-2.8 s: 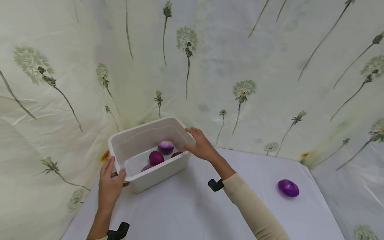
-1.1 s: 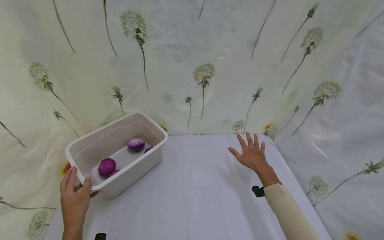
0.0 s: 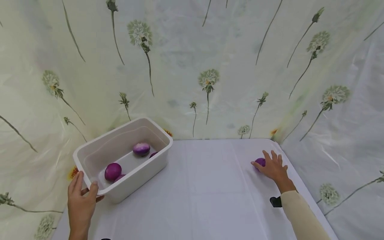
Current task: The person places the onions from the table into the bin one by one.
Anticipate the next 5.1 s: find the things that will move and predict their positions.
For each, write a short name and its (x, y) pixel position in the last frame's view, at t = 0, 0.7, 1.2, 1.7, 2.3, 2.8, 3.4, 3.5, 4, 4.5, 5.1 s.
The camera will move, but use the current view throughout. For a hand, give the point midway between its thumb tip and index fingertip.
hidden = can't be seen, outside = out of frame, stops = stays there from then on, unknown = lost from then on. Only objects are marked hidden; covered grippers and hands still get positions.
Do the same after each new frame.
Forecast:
purple onion: (261, 165) (260, 165) (260, 166) (259, 165) (258, 164) (258, 164) (257, 163) (258, 163) (257, 164) (252, 159) (218, 140)
right hand: (263, 155) (265, 162) (264, 163) (263, 162) (262, 163) (262, 162) (262, 159) (263, 159) (261, 161) (256, 157) (222, 139)

